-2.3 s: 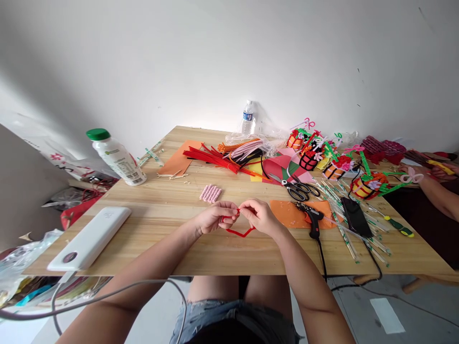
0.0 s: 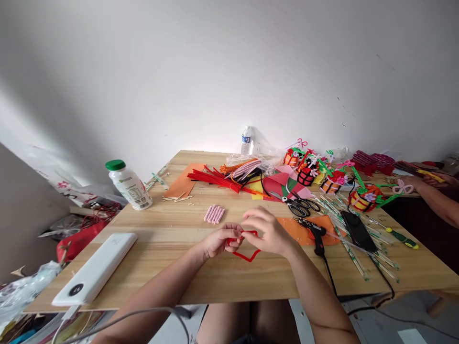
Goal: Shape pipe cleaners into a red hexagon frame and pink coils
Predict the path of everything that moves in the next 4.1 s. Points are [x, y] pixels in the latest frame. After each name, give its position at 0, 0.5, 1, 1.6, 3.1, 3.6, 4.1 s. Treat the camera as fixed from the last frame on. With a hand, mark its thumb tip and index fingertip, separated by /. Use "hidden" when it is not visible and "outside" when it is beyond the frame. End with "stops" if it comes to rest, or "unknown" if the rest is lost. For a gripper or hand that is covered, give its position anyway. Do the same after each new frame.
left hand: [241, 238]/[240, 236] [241, 234]/[239, 233] [242, 235]/[241, 235] [245, 233]/[244, 235] [238, 236]/[237, 236] [244, 233]/[240, 235] [242, 230]/[245, 228]
right hand: [244, 236]/[241, 230] [246, 232]/[241, 234] [247, 231]/[239, 232] [245, 228]/[248, 233] [245, 232]/[241, 237] [244, 229]/[248, 233] [247, 227]/[252, 232]

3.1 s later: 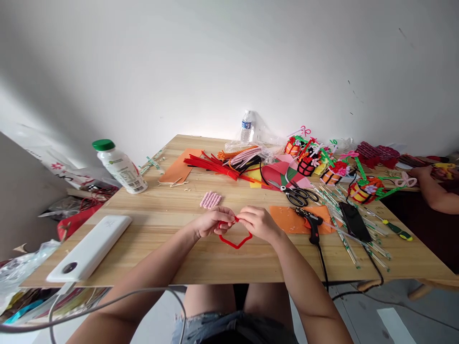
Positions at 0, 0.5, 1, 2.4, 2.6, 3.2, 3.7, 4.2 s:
red pipe cleaner hexagon frame: [236, 233] [237, 230] [241, 226] [240, 226] [238, 229] [244, 222] [243, 206] [241, 206]
left hand: [234, 221]/[233, 221] [240, 219]/[235, 221] [238, 215]/[241, 214] [239, 213]/[236, 217] [239, 212]/[235, 219] [237, 211]/[240, 211] [236, 210]/[239, 210] [229, 200]/[237, 204]
right hand: [240, 218]/[236, 223] [239, 215]/[243, 219] [242, 213]/[248, 218] [242, 211]/[243, 217] [240, 215]/[238, 215] [248, 206]/[248, 208] [253, 201]/[254, 202] [251, 200]/[252, 202]

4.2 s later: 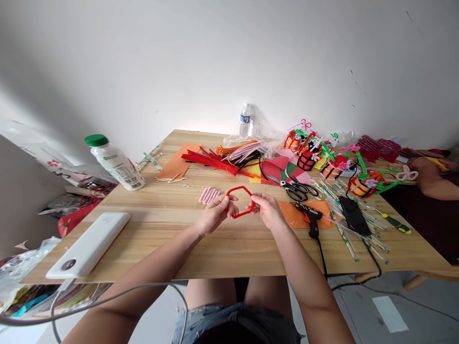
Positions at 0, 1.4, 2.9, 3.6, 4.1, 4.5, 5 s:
left hand: [228, 196]/[237, 199] [230, 206]/[236, 210] [227, 194]/[233, 199] [231, 199]/[232, 200] [229, 197]/[232, 200] stops

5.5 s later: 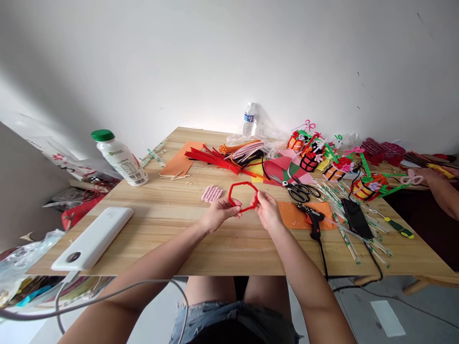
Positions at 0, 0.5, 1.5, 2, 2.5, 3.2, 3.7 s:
left hand: [242, 208]/[240, 205] [240, 204]/[236, 192] [239, 207]/[237, 198] [236, 207]/[235, 200] [235, 201]/[240, 195] [232, 194]/[236, 196] [246, 218]/[247, 210]

